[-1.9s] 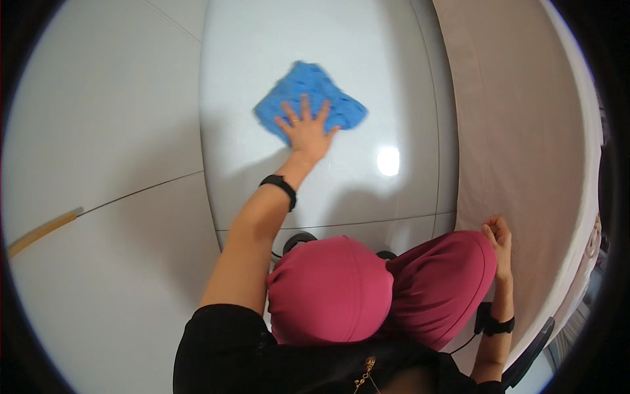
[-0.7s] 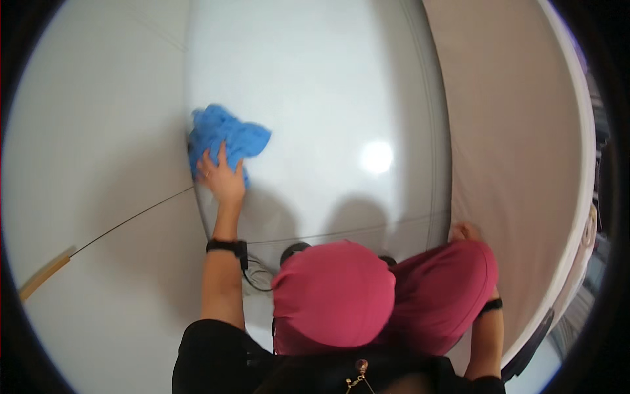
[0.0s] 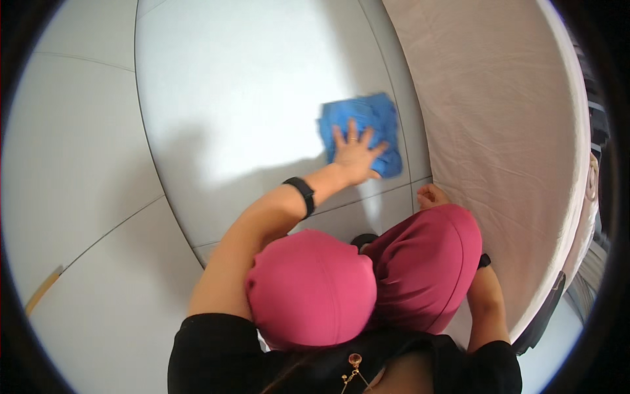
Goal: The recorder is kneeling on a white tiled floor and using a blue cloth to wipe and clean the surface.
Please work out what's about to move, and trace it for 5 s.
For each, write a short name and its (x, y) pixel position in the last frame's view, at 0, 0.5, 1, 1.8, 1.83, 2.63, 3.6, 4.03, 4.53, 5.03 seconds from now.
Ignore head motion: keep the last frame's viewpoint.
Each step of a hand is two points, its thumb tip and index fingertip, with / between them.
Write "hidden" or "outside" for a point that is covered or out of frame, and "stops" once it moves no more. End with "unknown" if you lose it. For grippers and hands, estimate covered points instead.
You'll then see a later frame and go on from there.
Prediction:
blue cloth: (361, 131) (374, 138) (408, 129) (411, 131) (407, 136) (252, 184) (372, 155) (427, 158) (496, 146) (483, 150)
off-white rag: (238, 273) (238, 273) (238, 273) (238, 273) (238, 273) (246, 269) (382, 103) stops
left hand: (370, 167)/(377, 135) (277, 198)/(272, 161) (242, 239)/(227, 207) (266, 274)/(228, 254) (270, 276)/(231, 254) (253, 267)/(226, 267) (338, 232)/(317, 236) (382, 226)/(362, 229) (412, 217)/(376, 211) (419, 217)/(387, 196)
right hand: (418, 196)/(419, 190) (355, 167)/(354, 133) (403, 140)/(416, 119) (393, 138)/(407, 116) (389, 141)/(403, 119) (261, 209)/(245, 196) (369, 195)/(358, 165) (437, 184)/(426, 170) (482, 163)/(492, 145) (472, 174)/(478, 149)

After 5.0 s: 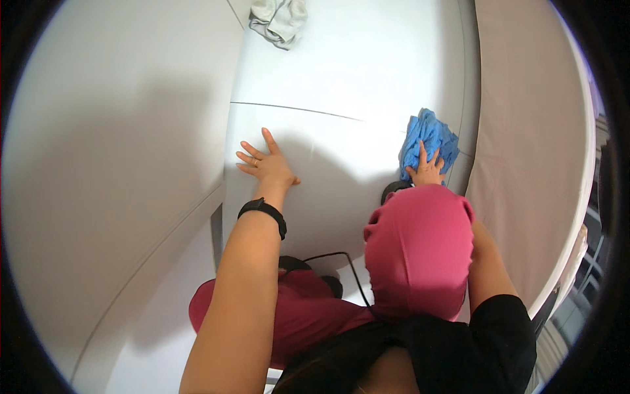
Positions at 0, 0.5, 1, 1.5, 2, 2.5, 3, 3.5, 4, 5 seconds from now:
blue cloth: (428, 144) (422, 152) (422, 152) (418, 143) (437, 171) (439, 170) (318, 112) (349, 153) (442, 190) (361, 168)
left hand: (298, 178)/(260, 131) (291, 152)/(249, 122) (292, 144)/(258, 129) (290, 143)/(241, 117) (292, 229)/(257, 191) (285, 239)/(242, 207) (294, 240)/(250, 208) (291, 239)/(248, 206) (289, 238)/(244, 212) (287, 235)/(241, 216)
right hand: (405, 168)/(421, 138) (429, 212)/(436, 193) (391, 292)/(401, 277) (397, 152)/(414, 130) (429, 179)/(446, 167) (434, 173)/(447, 163) (289, 124)/(294, 100) (342, 179)/(338, 158) (434, 191)/(445, 184) (352, 199)/(357, 179)

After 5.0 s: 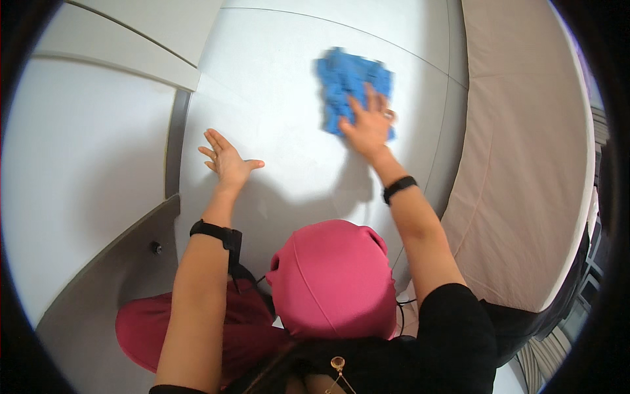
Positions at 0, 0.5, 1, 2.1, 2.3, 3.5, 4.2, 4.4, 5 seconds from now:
blue cloth: (354, 89) (426, 146) (217, 127) (359, 171) (260, 160) (259, 156) (389, 215) (387, 242) (379, 243)
left hand: (262, 162)/(211, 129) (245, 187)/(190, 182) (252, 183)/(196, 179) (201, 199)/(158, 190) (203, 197)/(162, 187) (181, 184)/(166, 185) (211, 190)/(175, 182) (225, 189)/(181, 172) (244, 185)/(240, 124)
right hand: (344, 119)/(350, 96) (410, 146)/(425, 140) (223, 158)/(213, 138) (327, 183)/(351, 169) (249, 193)/(250, 177) (242, 189)/(250, 167) (371, 228)/(389, 219) (361, 260)/(384, 251) (353, 253)/(380, 239)

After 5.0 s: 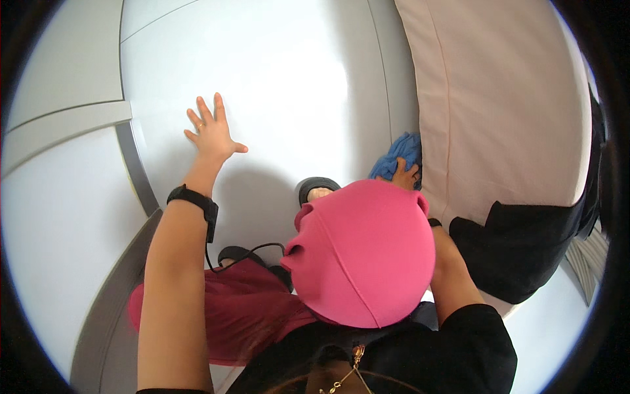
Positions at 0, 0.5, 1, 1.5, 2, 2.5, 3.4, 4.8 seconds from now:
blue cloth: (399, 159) (396, 167) (399, 168) (396, 157) (377, 255) (372, 231) (325, 207) (429, 208)
left hand: (243, 148)/(216, 93) (258, 142)/(239, 83) (262, 135)/(242, 76) (243, 125)/(227, 66) (229, 116)/(212, 70) (239, 122)/(210, 81) (333, 241)/(303, 222) (322, 245)/(307, 241)
right hand: (376, 178)/(398, 156) (377, 176)/(398, 154) (400, 268)/(409, 259) (373, 160)/(395, 142) (364, 255)/(381, 246) (350, 237)/(368, 225) (315, 234)/(305, 223) (418, 223)/(423, 211)

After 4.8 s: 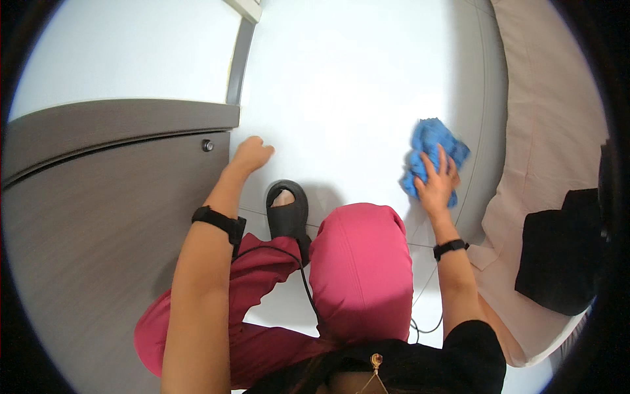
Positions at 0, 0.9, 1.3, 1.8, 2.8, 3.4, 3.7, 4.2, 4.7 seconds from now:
blue cloth: (434, 159) (386, 52) (398, 165) (433, 181) (486, 261) hidden hidden hidden hidden
left hand: (270, 148)/(260, 144) (325, 192)/(312, 143) (302, 133)/(285, 111) (353, 48)/(330, 38) unknown
right hand: (417, 176)/(422, 154) (362, 65)/(371, 44) (387, 198)/(379, 174) (409, 201)/(434, 161) (483, 312)/(531, 219) unknown

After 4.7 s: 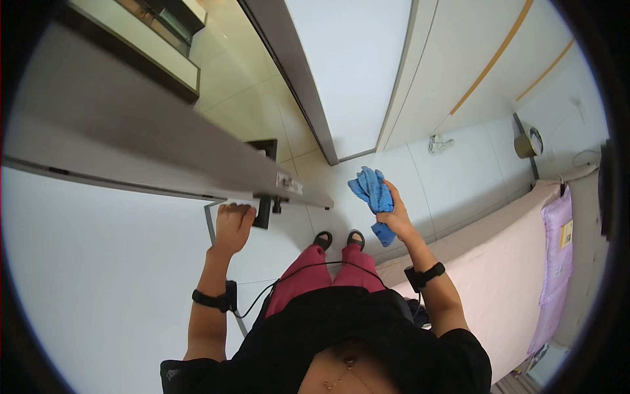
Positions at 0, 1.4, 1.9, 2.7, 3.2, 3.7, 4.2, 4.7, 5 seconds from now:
blue cloth: (374, 199) (323, 202) (336, 197) (309, 194) (296, 187) (288, 184) (277, 177) (287, 173) (298, 189)
gray-brown door with black handle: (138, 138) (149, 305) (139, 293) (156, 289) (159, 268) (164, 283) (158, 298) (144, 297) (144, 297)
left hand: (253, 208)/(246, 219) (270, 326)/(270, 323) (191, 331)/(198, 344) (189, 345)/(191, 354) (190, 350)/(194, 358) (189, 361)/(192, 370) (153, 354)/(172, 356) (186, 253)/(192, 256) (209, 133)/(213, 131)
right hand: (378, 213)/(384, 178) (329, 208)/(315, 180) (342, 204)/(331, 175) (311, 198)/(304, 174) (295, 190)/(295, 166) (287, 186)/(287, 165) (278, 181)/(276, 155) (288, 178)/(291, 152) (296, 191)/(314, 175)

